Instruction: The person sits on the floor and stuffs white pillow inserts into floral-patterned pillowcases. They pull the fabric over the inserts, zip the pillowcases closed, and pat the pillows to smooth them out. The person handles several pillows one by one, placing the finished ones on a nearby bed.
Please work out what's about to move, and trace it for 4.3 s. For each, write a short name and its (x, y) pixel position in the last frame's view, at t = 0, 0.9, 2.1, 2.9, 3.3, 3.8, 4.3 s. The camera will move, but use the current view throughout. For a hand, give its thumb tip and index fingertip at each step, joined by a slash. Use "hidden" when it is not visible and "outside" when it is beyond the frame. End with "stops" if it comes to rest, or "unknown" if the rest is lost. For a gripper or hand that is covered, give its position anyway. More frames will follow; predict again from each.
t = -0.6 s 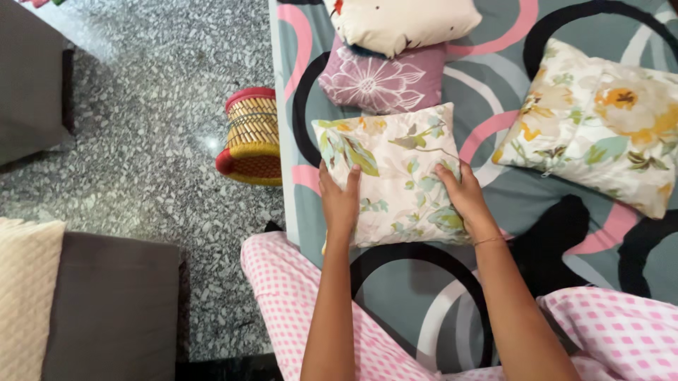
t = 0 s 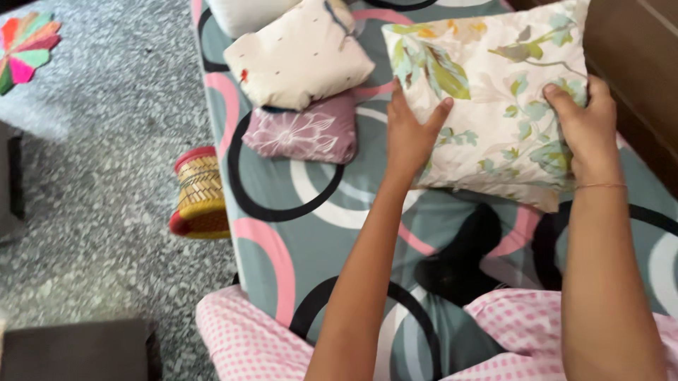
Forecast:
white cushion with green leaf print: (489, 101) (507, 126) (472, 128) stops
cream dotted cushion with red heart: (299, 57) (299, 57) (308, 167) (310, 185) (334, 184) (351, 178) (348, 181)
left hand: (450, 103)/(392, 78) (382, 97)/(344, 70) (279, 213)/(290, 202) (309, 225)/(297, 208) (330, 219)/(332, 204) (337, 239)/(327, 237) (331, 231)/(339, 230)
right hand: (549, 88)/(568, 75) (449, 107)/(475, 68) (392, 189)/(393, 179) (381, 189)/(384, 177) (308, 250)/(306, 220) (358, 229)/(354, 222) (338, 248)/(336, 236)

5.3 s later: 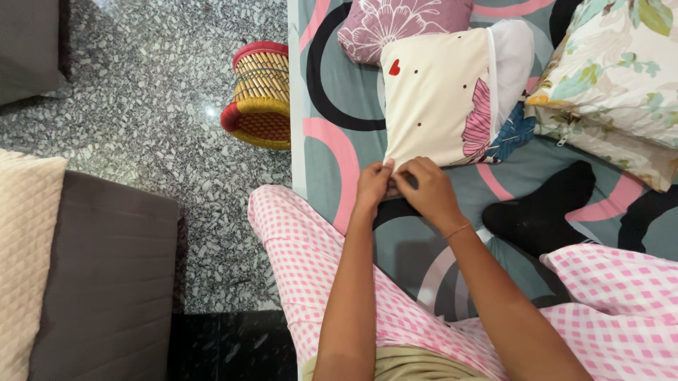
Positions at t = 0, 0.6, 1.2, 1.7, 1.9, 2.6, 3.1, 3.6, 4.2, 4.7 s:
cream dotted cushion with red heart: (453, 95) (445, 104) (425, 80) (409, 83) (411, 81) (447, 108) (416, 96) (415, 99) (388, 88) (386, 97)
left hand: (390, 159)/(395, 170) (366, 153)/(357, 146) (402, 143)/(396, 127) (396, 133)/(398, 141) (407, 138)/(397, 125) (418, 146)/(415, 129) (401, 148)/(394, 135) (417, 166)/(409, 151) (394, 145)/(374, 110) (382, 144)/(369, 120)
right hand: (398, 176)/(403, 174) (479, 145)/(487, 142) (458, 133)/(450, 103) (418, 157)/(450, 98) (431, 149)/(457, 95) (472, 140)/(481, 120) (426, 166)/(424, 153) (481, 153)/(479, 138) (406, 168)/(403, 134) (416, 149)/(427, 142)

